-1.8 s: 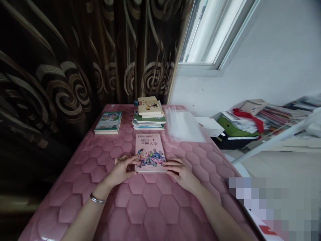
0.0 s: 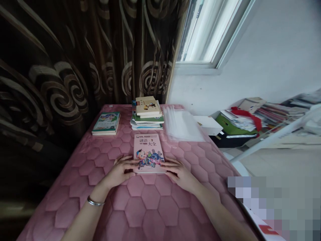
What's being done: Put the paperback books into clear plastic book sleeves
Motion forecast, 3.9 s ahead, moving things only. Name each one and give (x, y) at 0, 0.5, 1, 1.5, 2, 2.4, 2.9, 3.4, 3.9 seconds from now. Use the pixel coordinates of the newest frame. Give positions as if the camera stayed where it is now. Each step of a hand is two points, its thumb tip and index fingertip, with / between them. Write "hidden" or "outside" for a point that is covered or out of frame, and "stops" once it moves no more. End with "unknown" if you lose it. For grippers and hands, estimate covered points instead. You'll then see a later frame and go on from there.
pink paperback book with cartoon cover: (148, 153) (148, 153) (149, 153) (149, 153) (146, 149) (147, 146) stops
left hand: (135, 174)/(140, 168) (138, 171)/(141, 169) (134, 164)/(136, 166) (133, 161)/(131, 156) (129, 138)/(128, 136) (133, 134)/(127, 131) (138, 155)/(140, 153) (139, 158)/(142, 156) (142, 159)/(145, 159)
right hand: (166, 171)/(159, 167) (155, 155)/(158, 156) (150, 140)/(150, 134) (150, 139)/(152, 136) (162, 149)/(168, 154) (164, 147)/(168, 154) (164, 147)/(167, 154) (165, 148)/(167, 150) (146, 160)/(146, 159)

